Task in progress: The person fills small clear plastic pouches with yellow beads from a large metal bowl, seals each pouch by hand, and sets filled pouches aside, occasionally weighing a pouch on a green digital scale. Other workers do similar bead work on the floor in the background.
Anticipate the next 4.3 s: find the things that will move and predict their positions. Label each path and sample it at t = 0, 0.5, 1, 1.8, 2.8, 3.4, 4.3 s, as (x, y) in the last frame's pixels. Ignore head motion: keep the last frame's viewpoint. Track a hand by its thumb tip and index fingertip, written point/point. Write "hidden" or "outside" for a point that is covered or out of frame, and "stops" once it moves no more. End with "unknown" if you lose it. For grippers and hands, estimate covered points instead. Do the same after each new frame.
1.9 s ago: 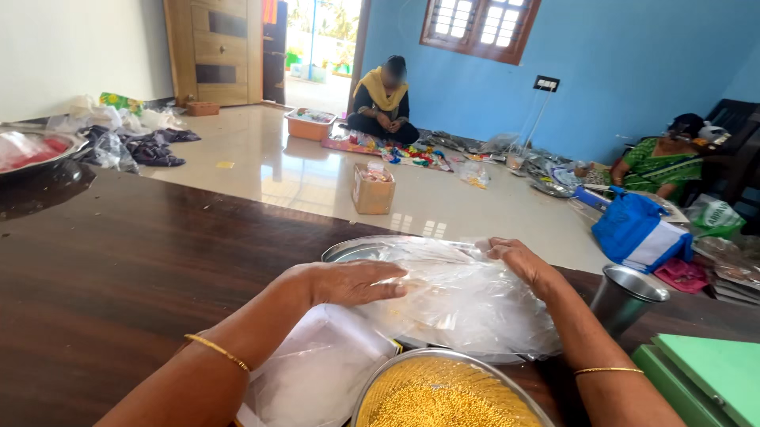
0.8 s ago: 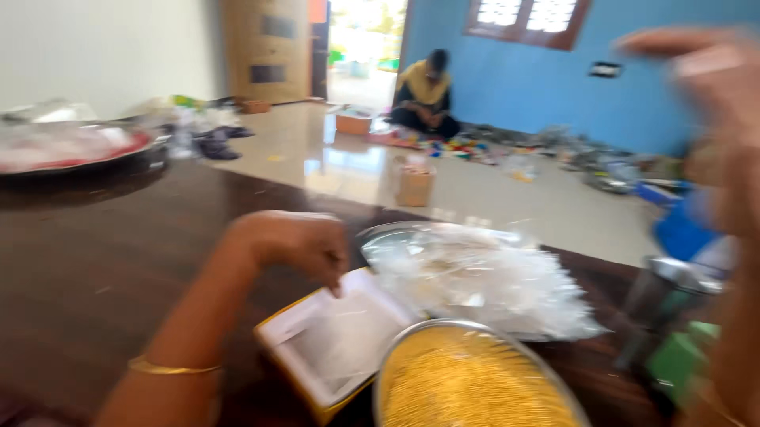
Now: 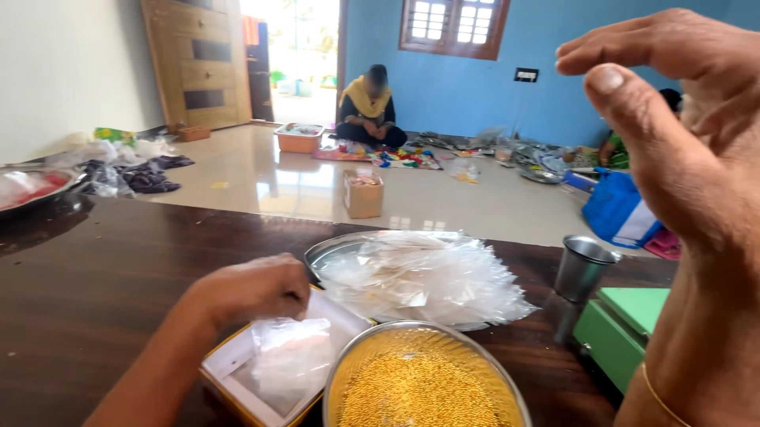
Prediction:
small clear plastic pouch: (291, 352) (343, 271) (345, 263) (377, 268) (383, 275) (361, 284) (372, 326)
left hand: (296, 318)/(297, 314) (333, 257)/(328, 262) (333, 246)/(324, 256) (366, 238)/(359, 228) (348, 259)/(358, 253) (350, 256)/(354, 257) (377, 296)/(376, 289)
right hand: (596, 70)/(577, 60) (483, 150)/(480, 135) (366, 254)/(364, 254) (378, 248)/(380, 272) (387, 245)/(384, 265) (399, 411)/(401, 408) (426, 324)/(409, 331)

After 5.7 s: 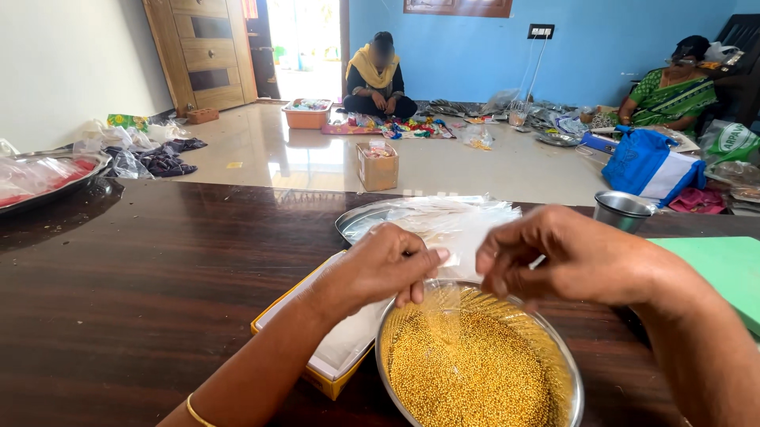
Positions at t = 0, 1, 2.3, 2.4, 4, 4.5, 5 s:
small clear plastic pouch: (442, 304) (520, 254) outside outside (713, 232) (421, 203) (393, 239)
left hand: (446, 259)/(428, 285) (411, 250)/(414, 231) (367, 241)/(358, 229) (365, 242)/(356, 229) (340, 212)/(336, 200) (331, 231)/(340, 225) (333, 224)/(337, 220)
right hand: (511, 289)/(487, 276) (542, 243)/(528, 242) outside outside (732, 218)/(718, 203) (423, 183)/(415, 180) (386, 236)/(393, 230)

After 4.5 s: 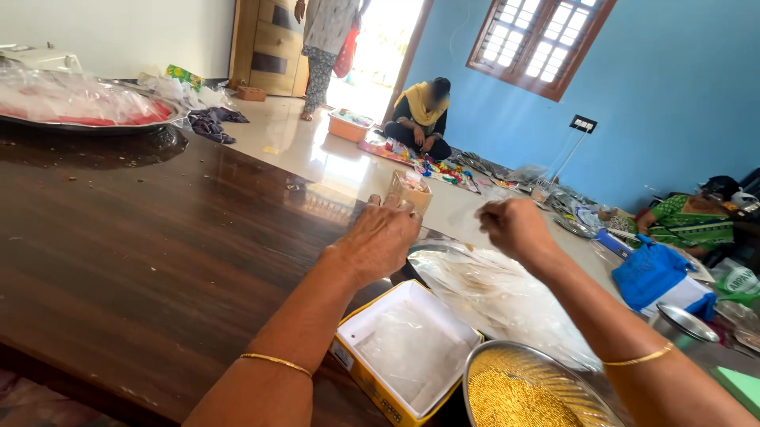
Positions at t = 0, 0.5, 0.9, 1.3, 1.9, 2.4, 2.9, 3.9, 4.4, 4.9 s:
small clear plastic pouch: (477, 237) (436, 261) hidden hidden hidden hidden hidden hidden hidden hidden
small clear plastic pouch: hidden hidden hidden hidden (405, 346) (450, 292) (479, 275) (501, 281) (494, 304) (499, 312)
left hand: (401, 234)/(408, 231) (408, 228)/(411, 226) (411, 230)/(410, 233) (410, 242)/(406, 243) (389, 347)/(399, 311) (432, 291)/(423, 292) (480, 249)/(461, 258) (519, 254)/(484, 256) (521, 272)/(497, 280) (515, 287)/(496, 288)
right hand: (486, 219)/(479, 215) (433, 256)/(435, 253) (430, 255)/(442, 261) (449, 250)/(445, 258) (582, 281)/(551, 242) (541, 278)/(515, 245) (493, 272)/(491, 274) (493, 255)/(517, 272) (493, 293)/(483, 296) (496, 291)/(510, 319)

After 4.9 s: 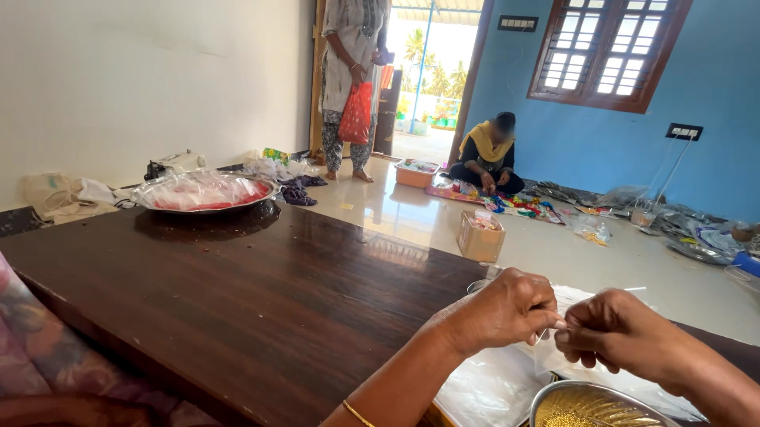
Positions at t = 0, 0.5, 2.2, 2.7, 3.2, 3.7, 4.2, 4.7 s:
small clear plastic pouch: (555, 348) (565, 337) (540, 342) (531, 356) (562, 388) outside outside (561, 399)
left hand: (564, 322)/(546, 324) (544, 321)/(553, 312) (526, 315)/(554, 320) (524, 331)/(545, 329) (568, 371)/(562, 354) outside/(567, 403) outside/(550, 411) (554, 372)/(568, 371)
right hand: (551, 327)/(571, 355) (584, 315)/(603, 332) unknown

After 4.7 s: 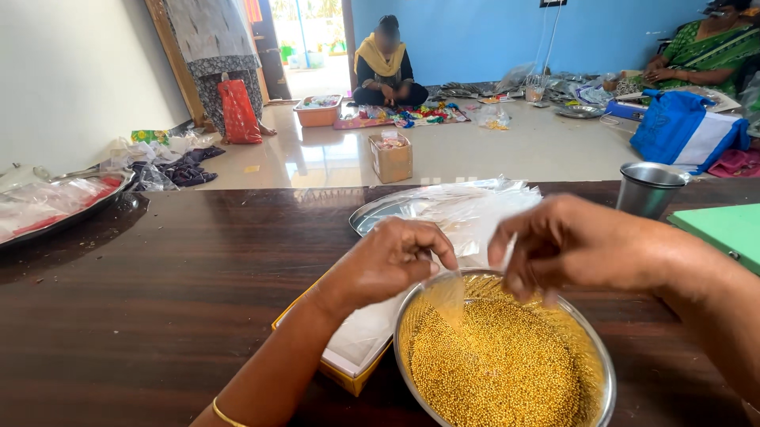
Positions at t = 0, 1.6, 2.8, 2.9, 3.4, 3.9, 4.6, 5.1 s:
small clear plastic pouch: (446, 297) (400, 203) outside outside outside outside (708, 212) (390, 198)
left hand: (438, 274)/(449, 269) (389, 191)/(397, 186) (755, 137)/outside outside outside outside (685, 171)/(699, 170) (379, 175)/(391, 174)
right hand: (513, 272)/(497, 260) (491, 205)/(490, 217) outside outside outside outside (594, 210)/(595, 206) (490, 246)/(481, 242)

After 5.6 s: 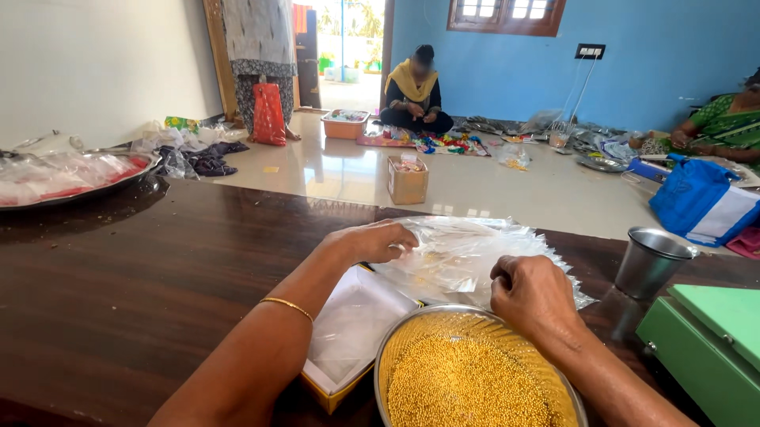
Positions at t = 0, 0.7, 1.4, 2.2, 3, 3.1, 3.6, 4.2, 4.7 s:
small clear plastic pouch: hidden (349, 335) (360, 273) (465, 281) (468, 290) (474, 290) (450, 291) (434, 296) (434, 313)
left hand: (401, 255)/(415, 244) (319, 381)/(342, 330) (349, 277)/(345, 282) (442, 276)/(457, 281) (467, 298)/(446, 298) (470, 298)/(449, 299) (431, 284)/(441, 287) (421, 282)/(435, 279) (434, 294)/(440, 288)
right hand: (509, 286)/(499, 279) (495, 281)/(489, 273) (484, 278)/(473, 270) (481, 284)/(472, 267) (470, 287)/(480, 249) (483, 285)/(482, 249) (465, 289)/(485, 258) outside (472, 316)/(465, 329)

